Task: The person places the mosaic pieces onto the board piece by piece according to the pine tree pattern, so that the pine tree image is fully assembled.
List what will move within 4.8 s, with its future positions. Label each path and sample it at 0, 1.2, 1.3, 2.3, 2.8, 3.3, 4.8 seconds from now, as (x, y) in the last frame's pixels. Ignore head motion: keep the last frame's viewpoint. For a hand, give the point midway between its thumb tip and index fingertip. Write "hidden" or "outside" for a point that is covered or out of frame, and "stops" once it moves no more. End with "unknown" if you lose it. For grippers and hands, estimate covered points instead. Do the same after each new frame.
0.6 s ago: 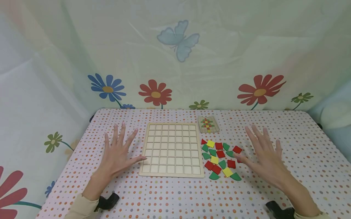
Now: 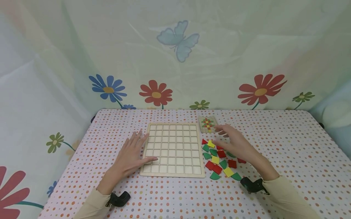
red triangle tile: (204, 142) (204, 140) (204, 140) (203, 140) (202, 138) (189, 127) (172, 127)
right hand: (221, 135) (208, 141) (208, 141) (209, 142) (210, 139) (197, 127) (178, 126)

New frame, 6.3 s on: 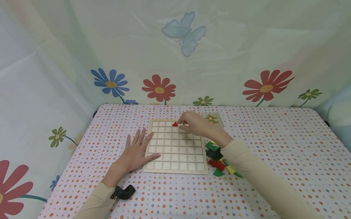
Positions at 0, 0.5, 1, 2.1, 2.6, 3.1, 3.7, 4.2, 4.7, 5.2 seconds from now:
green quarter-circle tile: (217, 149) (217, 149) (217, 149) (217, 149) (216, 148) (215, 149) (196, 139) (172, 129) (168, 130) (169, 130)
right hand: (186, 127) (220, 147) (232, 154) (222, 151) (222, 150) (222, 152) (203, 140) (180, 129) (175, 129) (175, 129)

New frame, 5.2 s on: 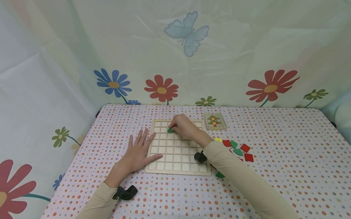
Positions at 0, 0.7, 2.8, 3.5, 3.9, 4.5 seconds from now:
right hand: (177, 129) (177, 130) (219, 168) (220, 167) stops

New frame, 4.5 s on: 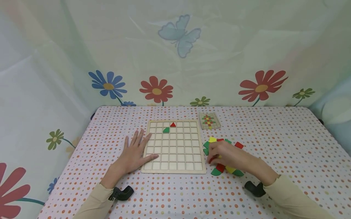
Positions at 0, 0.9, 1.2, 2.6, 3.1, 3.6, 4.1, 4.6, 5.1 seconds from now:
red square tile: (212, 161) (175, 128) stops
right hand: (216, 164) (180, 128) (179, 127) (179, 129) (183, 135) (215, 158) (221, 176) stops

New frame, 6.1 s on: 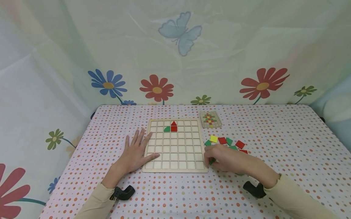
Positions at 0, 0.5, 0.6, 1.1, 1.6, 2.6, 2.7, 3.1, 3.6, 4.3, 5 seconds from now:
green quarter-circle tile: (212, 161) (190, 133) (188, 130) (184, 126) (181, 128) stops
right hand: (217, 167) (197, 134) (195, 131) (190, 128) (186, 127) (185, 127) (185, 127) (185, 129) (199, 132) (212, 153) (213, 152)

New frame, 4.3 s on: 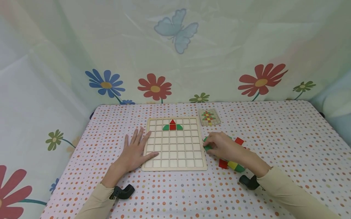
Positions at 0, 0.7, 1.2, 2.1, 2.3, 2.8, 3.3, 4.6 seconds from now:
green quarter-circle tile: (207, 148) (206, 148) (206, 148) (195, 144) (187, 144) (180, 145) (163, 136) (158, 134)
right hand: (212, 151) (212, 149) (212, 151) (203, 146) (195, 146) (187, 149) (170, 137) (164, 134)

